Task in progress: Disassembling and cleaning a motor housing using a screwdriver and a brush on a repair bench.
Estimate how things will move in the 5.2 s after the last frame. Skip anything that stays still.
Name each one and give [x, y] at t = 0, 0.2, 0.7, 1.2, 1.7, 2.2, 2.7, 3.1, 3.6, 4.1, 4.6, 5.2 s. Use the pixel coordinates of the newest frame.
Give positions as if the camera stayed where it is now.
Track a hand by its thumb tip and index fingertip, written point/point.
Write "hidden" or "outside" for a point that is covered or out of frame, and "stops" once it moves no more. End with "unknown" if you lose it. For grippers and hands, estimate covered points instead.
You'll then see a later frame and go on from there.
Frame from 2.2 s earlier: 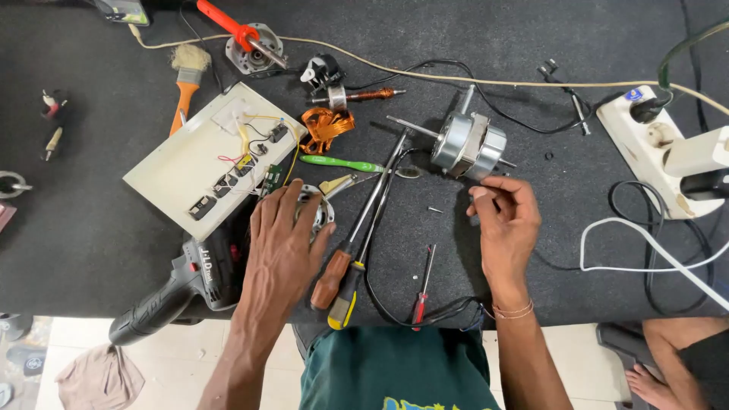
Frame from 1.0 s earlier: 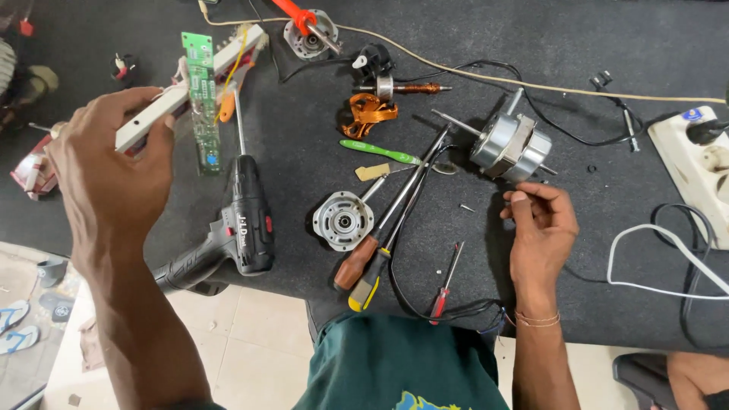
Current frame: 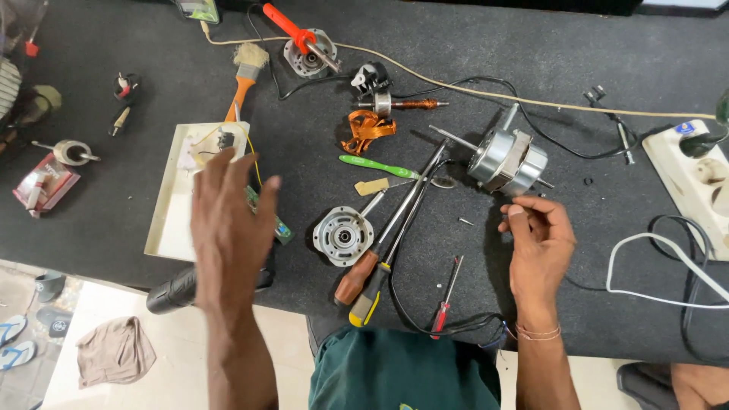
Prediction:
copper wire coil: [368, 130] [368, 130] [340, 142] [329, 142] stops
rotor with copper-wrapped shaft: [399, 104] [399, 104] [399, 104] [400, 105] [430, 145] stops
black plastic motor end cap: [370, 79] [370, 79] [370, 79] [366, 80] [356, 107] stops
small silver screw: [465, 221] [465, 221] [465, 221] [465, 221] [465, 221] [469, 219] [515, 228] [551, 235] [502, 231] [496, 221] stops
left hand: [275, 181]/[251, 155] [373, 167]/[341, 115] [340, 160]/[332, 145] [384, 133]/[367, 105] [382, 167]/[379, 152] [430, 256]/[436, 246] [452, 279]/[452, 265] [457, 246]/[454, 245] [508, 231]/[515, 223] [494, 210]/[505, 203] [496, 212]/[499, 208] [497, 231]/[500, 227]
right hand: [513, 206]/[517, 203] [514, 208]/[515, 202] [513, 207]/[515, 201] [515, 207]/[518, 200] [487, 213]/[489, 200] [468, 218]/[468, 203] [519, 233]/[515, 226] [550, 235]/[555, 229] [517, 224]/[517, 220] [502, 224]/[505, 216] [500, 223]/[505, 216] [544, 202]/[543, 198]

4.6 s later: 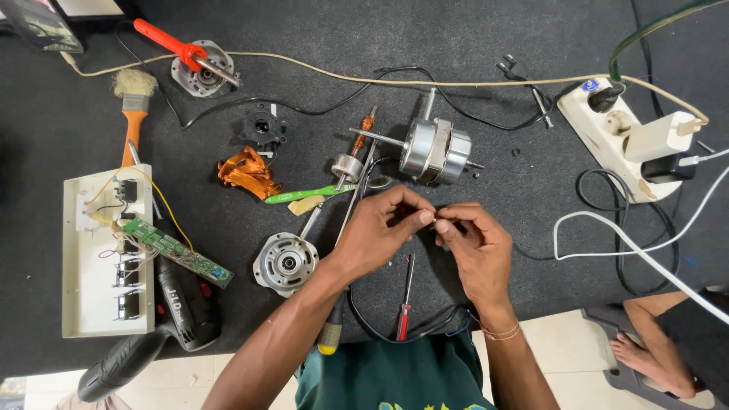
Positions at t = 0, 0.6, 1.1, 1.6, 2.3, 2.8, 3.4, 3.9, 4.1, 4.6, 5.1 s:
left hand: [429, 215]/[432, 208] [433, 235]/[436, 229] [422, 229]/[427, 212] [420, 223]/[426, 215] [417, 218]/[425, 212] [422, 219]/[427, 212] [425, 216]/[430, 212] [423, 215]/[429, 211] [423, 217]/[429, 211] [421, 215]/[427, 211] [420, 220]/[423, 218]
right hand: [437, 221]/[441, 213] [475, 190]/[473, 186] [444, 217]/[451, 208] [432, 212]/[436, 207] [436, 216]/[438, 207] [433, 217]/[441, 210] [434, 216]/[441, 208] [430, 215]/[438, 207] [433, 214]/[439, 206] [432, 212]/[435, 210] [434, 210]/[438, 233]

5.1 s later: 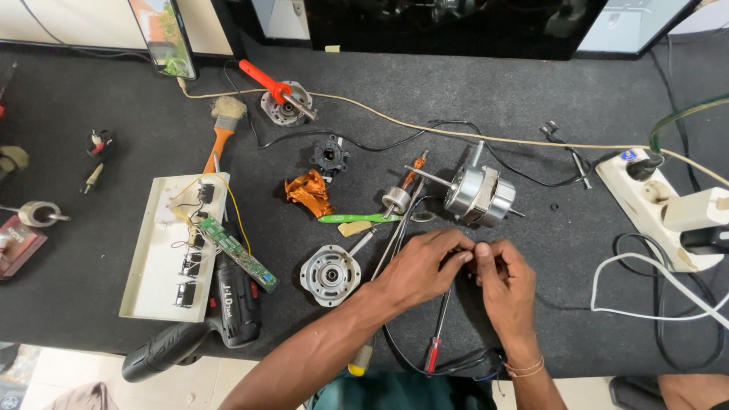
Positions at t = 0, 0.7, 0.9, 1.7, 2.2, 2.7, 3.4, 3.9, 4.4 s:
small silver screw: hidden [477, 249] [476, 249] [473, 250] [473, 249] [503, 234] [544, 214] [538, 203] [538, 203]
small red screwdriver: [436, 336] [436, 336] [436, 336] [436, 336] [436, 336] [436, 336] [436, 336] [463, 306] [468, 253]
left hand: [466, 254]/[469, 253] [469, 248]/[478, 245] [469, 247]/[477, 244] [470, 247]/[476, 246] [469, 249]/[478, 249] [474, 258]/[482, 255] [451, 323]/[447, 300] [452, 316]/[453, 321] [456, 254]/[461, 259]
right hand: [479, 246]/[479, 270] [499, 245]/[478, 256] [499, 245]/[481, 254] [485, 246]/[483, 247] [484, 250]/[478, 256] [484, 252]/[470, 276] [542, 219]/[545, 214] [549, 242]/[549, 235] [562, 234]/[558, 234]

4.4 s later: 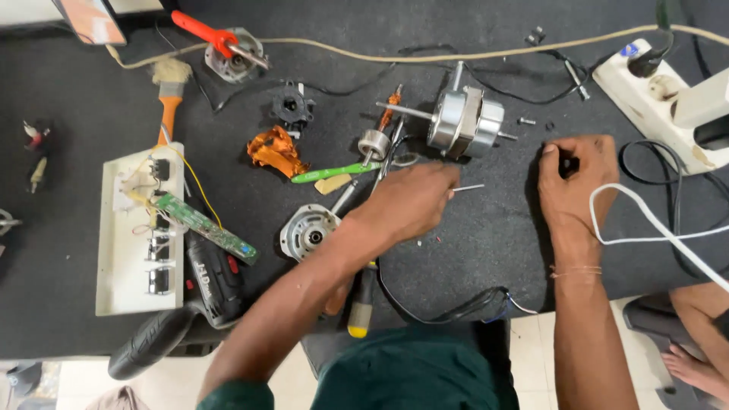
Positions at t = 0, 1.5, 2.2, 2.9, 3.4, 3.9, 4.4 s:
green toothbrush: [334, 172] [333, 155] [308, 162] stops
small red screwdriver: [456, 189] [439, 190] stops
silver electric motor: [466, 123] [456, 123] [455, 134] [445, 140] stops
small piece of sandpaper: [333, 183] [333, 183] [311, 177] [410, 102] [430, 101] [424, 112] [430, 110]
left hand: [440, 191]/[448, 196] [328, 166]/[318, 166] [302, 189]/[308, 177] [431, 94]/[427, 104] [413, 108]/[417, 100] [426, 115]/[421, 108] [435, 108]/[414, 116]
right hand: [556, 150]/[552, 150] [467, 69]/[436, 78] [481, 86]/[448, 101] [469, 159]/[447, 100] [466, 153]/[446, 105] [468, 163]/[438, 107] [459, 167]/[433, 104]

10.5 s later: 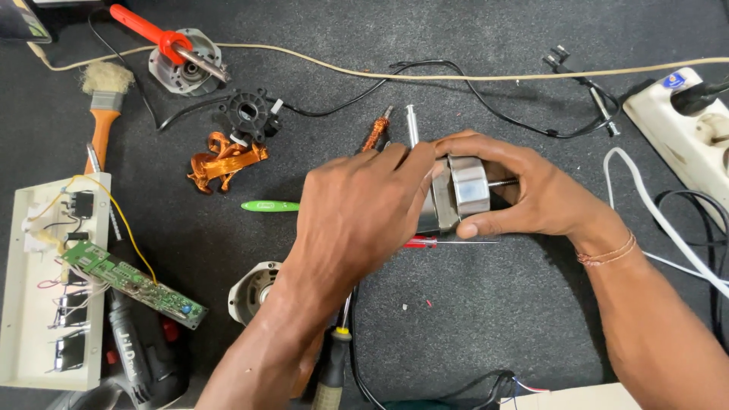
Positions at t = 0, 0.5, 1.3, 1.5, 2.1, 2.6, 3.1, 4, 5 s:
left hand: [431, 170]/[420, 166] [428, 177]/[416, 174] [437, 183]/[414, 179] [436, 182]/[417, 178] [427, 171]/[415, 173] [429, 169]/[420, 169] [435, 180]/[432, 164] [439, 185]/[423, 182] [420, 140]/[393, 164]

